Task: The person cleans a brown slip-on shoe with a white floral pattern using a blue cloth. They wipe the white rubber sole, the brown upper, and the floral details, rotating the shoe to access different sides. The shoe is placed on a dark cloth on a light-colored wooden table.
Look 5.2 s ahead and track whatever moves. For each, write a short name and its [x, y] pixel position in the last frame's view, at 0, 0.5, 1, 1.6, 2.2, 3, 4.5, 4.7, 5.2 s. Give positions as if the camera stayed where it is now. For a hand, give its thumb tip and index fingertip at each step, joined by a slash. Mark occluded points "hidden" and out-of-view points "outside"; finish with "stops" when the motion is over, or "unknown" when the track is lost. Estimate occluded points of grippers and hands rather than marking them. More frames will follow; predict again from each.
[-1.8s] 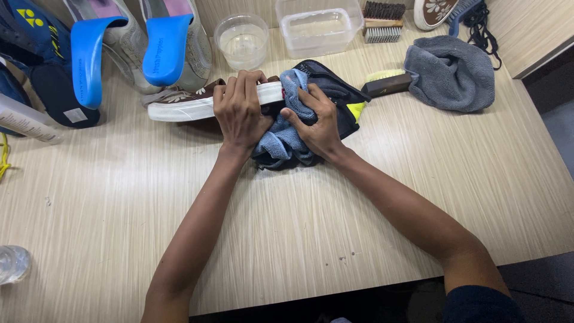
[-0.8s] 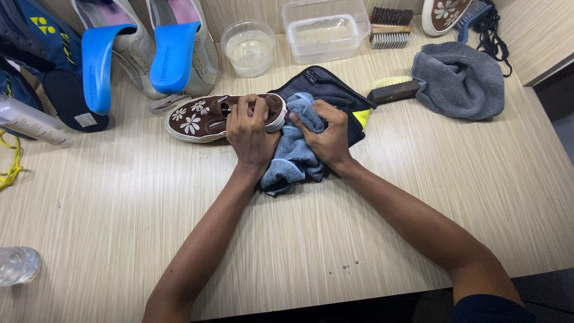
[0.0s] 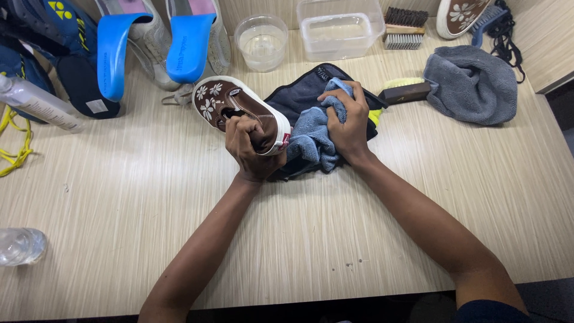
brown floral slip-on shoe: [240, 114] [266, 124] [274, 90] [282, 98] [286, 101] [286, 99] [286, 98] [285, 98] [289, 110]
light blue microfiber cloth: [316, 132] [406, 147] [408, 149] [399, 114] [379, 106] [368, 80] [376, 83] [385, 91] [370, 100]
left hand: [287, 137]/[258, 137] [299, 151]/[260, 144] [278, 125]/[262, 101] [293, 143]/[276, 114] [297, 155]/[283, 108] [297, 155]/[286, 110] [292, 151]/[278, 124] [291, 149]/[269, 137] [272, 163]/[264, 125]
right hand: [333, 110]/[322, 103] [377, 84]/[374, 104] [400, 109]/[422, 76] [404, 38]/[392, 49] [388, 43]/[376, 42] outside outside outside [372, 32]/[371, 19]

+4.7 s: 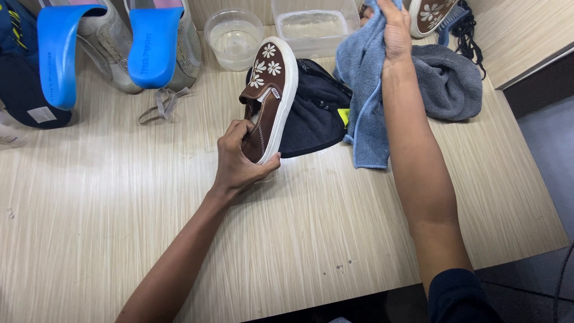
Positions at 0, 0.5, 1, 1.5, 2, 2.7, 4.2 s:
brown floral slip-on shoe: [269, 100] [275, 114] [275, 108] [287, 115] [295, 112] [295, 111] [298, 108]
light blue microfiber cloth: [366, 90] [357, 101] [362, 133] [353, 144] [351, 143] [344, 144] [346, 147]
left hand: [278, 154]/[254, 142] [260, 171]/[249, 131] [269, 160]/[236, 144] [281, 166]/[256, 149] [280, 169]/[268, 151] [279, 171]/[271, 150] [280, 162]/[271, 148]
right hand: outside [359, 32]/[357, 18] [317, 95]/[312, 85] [304, 142]/[297, 136] [298, 143]/[286, 135] [300, 153]/[289, 147] [295, 159]/[278, 156]

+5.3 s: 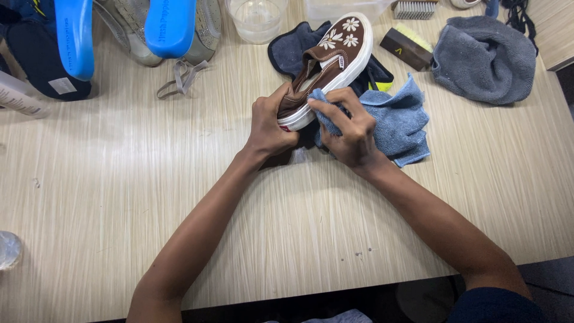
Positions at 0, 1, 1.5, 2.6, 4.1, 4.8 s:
light blue microfiber cloth: [387, 121] [398, 125] [400, 122] [401, 116] [400, 115] [406, 115]
left hand: [295, 129]/[289, 111] [301, 117]/[292, 103] [304, 123]/[295, 109] [297, 123]/[296, 107] stops
right hand: [319, 106]/[308, 105] [306, 109]/[302, 102] [344, 80]/[357, 98] [344, 78]/[364, 102] [338, 83]/[359, 109] [332, 88]/[351, 114]

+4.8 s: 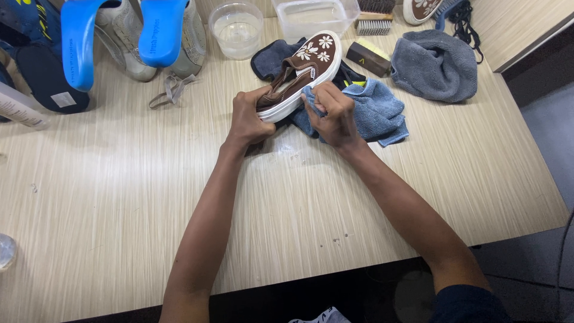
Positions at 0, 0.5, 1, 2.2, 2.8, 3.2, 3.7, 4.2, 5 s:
brown floral slip-on shoe: [299, 76] [298, 77] [296, 79] [292, 75] [290, 77] [292, 77] [293, 76] [280, 72] [280, 68]
light blue microfiber cloth: [366, 110] [366, 111] [366, 109] [344, 86] [338, 91] [342, 95] [342, 90] [352, 59] [347, 59]
left hand: [272, 123]/[270, 112] [272, 125]/[271, 112] [273, 124]/[271, 112] [263, 122]/[261, 96] [263, 121]/[263, 94] [263, 121]/[264, 95] [263, 122]/[268, 94] [260, 113]/[249, 93] [259, 110]/[249, 92]
right hand: [302, 92]/[319, 113] [310, 85]/[328, 106] [318, 78]/[332, 102] [348, 45]/[354, 26] [350, 41]/[338, 34] [350, 49]/[337, 59] [348, 43]/[340, 40] outside [315, 14]/[311, 14]

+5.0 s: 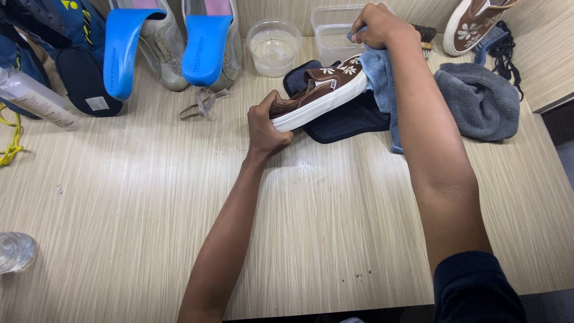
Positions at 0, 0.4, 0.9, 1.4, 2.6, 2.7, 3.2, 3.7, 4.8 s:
brown floral slip-on shoe: [319, 92] [319, 91] [314, 98] [328, 102] [326, 97] [327, 97] [329, 98] stops
light blue microfiber cloth: [382, 85] [388, 81] [408, 119] [435, 125] [407, 148] [407, 148] [409, 147] [412, 145] [416, 144]
left hand: [292, 133]/[284, 113] [293, 132]/[282, 112] [314, 127]/[282, 110] [325, 130]/[316, 115] [326, 103]/[324, 99] [324, 103]/[322, 99] [324, 101]/[321, 99] [326, 103]/[329, 101] [328, 105]/[330, 105]
right hand: [356, 38]/[351, 36] [364, 9]/[365, 5] [339, 83]/[345, 80] [497, 45]/[486, 46] [328, 119]/[326, 117] [325, 125]/[320, 125] [340, 111]/[338, 111] [348, 104]/[346, 104] [357, 100]/[356, 99]

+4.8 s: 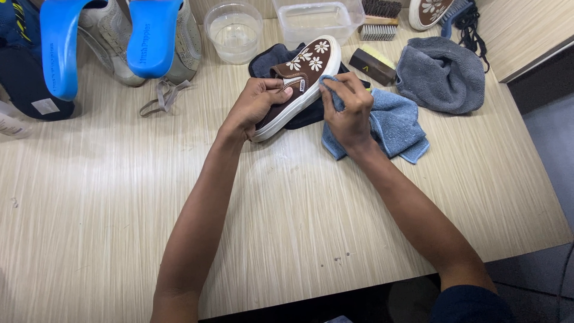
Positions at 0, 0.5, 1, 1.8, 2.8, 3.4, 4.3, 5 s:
brown floral slip-on shoe: [296, 86] [287, 90] [278, 90] stops
left hand: [294, 89]/[296, 90] [284, 103]/[291, 99] [290, 109]/[283, 99] [297, 106]/[280, 91] [292, 101]/[276, 91] [294, 94]/[278, 87] stops
right hand: [322, 82]/[322, 82] [306, 102]/[306, 102] [325, 82]/[326, 81] [321, 89]/[320, 88] [316, 93]/[315, 91] [305, 94]/[305, 93] [295, 110]/[293, 107] [301, 111]/[296, 106]

